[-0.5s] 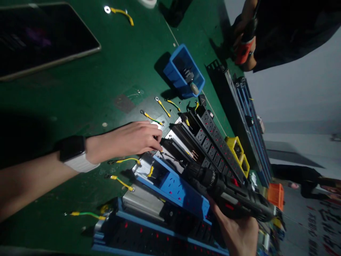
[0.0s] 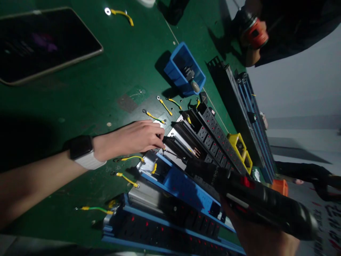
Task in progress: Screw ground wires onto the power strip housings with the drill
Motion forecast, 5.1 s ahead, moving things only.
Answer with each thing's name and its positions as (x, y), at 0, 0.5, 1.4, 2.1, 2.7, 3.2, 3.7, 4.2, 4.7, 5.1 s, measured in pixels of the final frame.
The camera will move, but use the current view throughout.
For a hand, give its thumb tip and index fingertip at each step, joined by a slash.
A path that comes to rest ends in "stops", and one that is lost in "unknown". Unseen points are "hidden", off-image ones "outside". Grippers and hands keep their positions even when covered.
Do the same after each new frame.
black cordless drill: (250, 199) (264, 199) (249, 172) (252, 189) (252, 182) (254, 177) (271, 200) (254, 184) (253, 183) (257, 182)
left hand: (159, 147)/(162, 150) (157, 146)/(163, 150) (153, 142)/(154, 144) (162, 144)/(152, 141) (159, 143)/(151, 143) (161, 144)/(151, 143) stops
right hand: (221, 196)/(242, 191) (255, 206)/(265, 191) (259, 192)/(278, 166) (258, 203)/(281, 188) (260, 195)/(277, 178) (243, 192)/(278, 179) (255, 222)/(288, 184) (256, 200)/(283, 181) (248, 197)/(282, 178) (249, 197)/(282, 181)

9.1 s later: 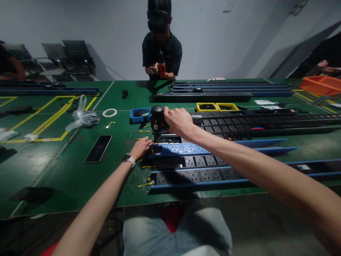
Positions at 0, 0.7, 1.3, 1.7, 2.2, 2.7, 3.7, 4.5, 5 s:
black cordless drill: (161, 118) (164, 119) (162, 118) (160, 120) (158, 120) (157, 119) (158, 119) (157, 120) (153, 121)
right hand: (171, 123)/(168, 114) (174, 122)/(169, 114) (171, 122)/(165, 111) (167, 115)/(163, 113) (164, 116)/(160, 113) (166, 115)/(159, 111) (165, 115)/(160, 111) (164, 115)/(160, 112) (160, 115)/(154, 111)

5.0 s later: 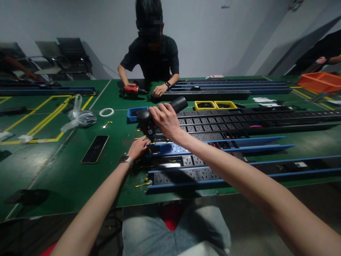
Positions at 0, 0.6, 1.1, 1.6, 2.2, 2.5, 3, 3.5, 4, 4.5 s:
black cordless drill: (149, 120) (152, 121) (154, 117) (145, 121) (146, 118) (148, 116) (155, 115) (153, 116) (157, 118) (156, 118)
right hand: (156, 114)/(150, 110) (159, 115)/(154, 112) (161, 117)/(160, 116) (155, 125)/(151, 120) (155, 116)/(152, 115) (154, 115)/(151, 112) (163, 118)/(160, 113) (160, 114)/(156, 109) (165, 115)/(160, 110) (163, 117)/(158, 112)

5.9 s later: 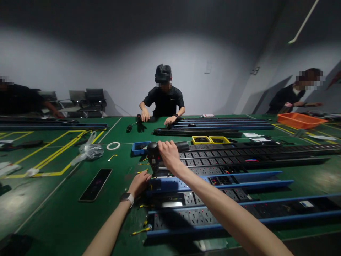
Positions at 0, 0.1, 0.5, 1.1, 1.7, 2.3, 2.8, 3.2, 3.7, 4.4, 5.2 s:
black cordless drill: (158, 152) (159, 151) (155, 152) (158, 152) (154, 152) (164, 154) (160, 150) (155, 151) (156, 150) (159, 150) (166, 150)
right hand: (164, 149)/(161, 146) (164, 149)/(161, 146) (160, 148)/(157, 146) (162, 149)/(159, 147) (159, 149)/(157, 148) (168, 150)/(162, 146) (167, 149)/(162, 144) (161, 147)/(157, 143) (161, 146)/(158, 144) (163, 146)/(158, 142) (172, 151)/(168, 143)

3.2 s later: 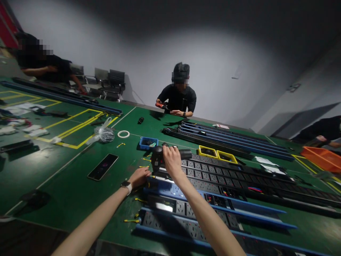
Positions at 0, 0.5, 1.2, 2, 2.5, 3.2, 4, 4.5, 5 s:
black cordless drill: (161, 156) (162, 155) (165, 156) (171, 156) (168, 154) (163, 155) stops
right hand: (167, 154)/(165, 149) (167, 153)/(165, 149) (170, 153)/(166, 148) (176, 160)/(174, 151) (174, 157)/(172, 151) (169, 154)/(165, 150) (168, 153)/(165, 149) (170, 154)/(166, 149) (172, 155)/(167, 149)

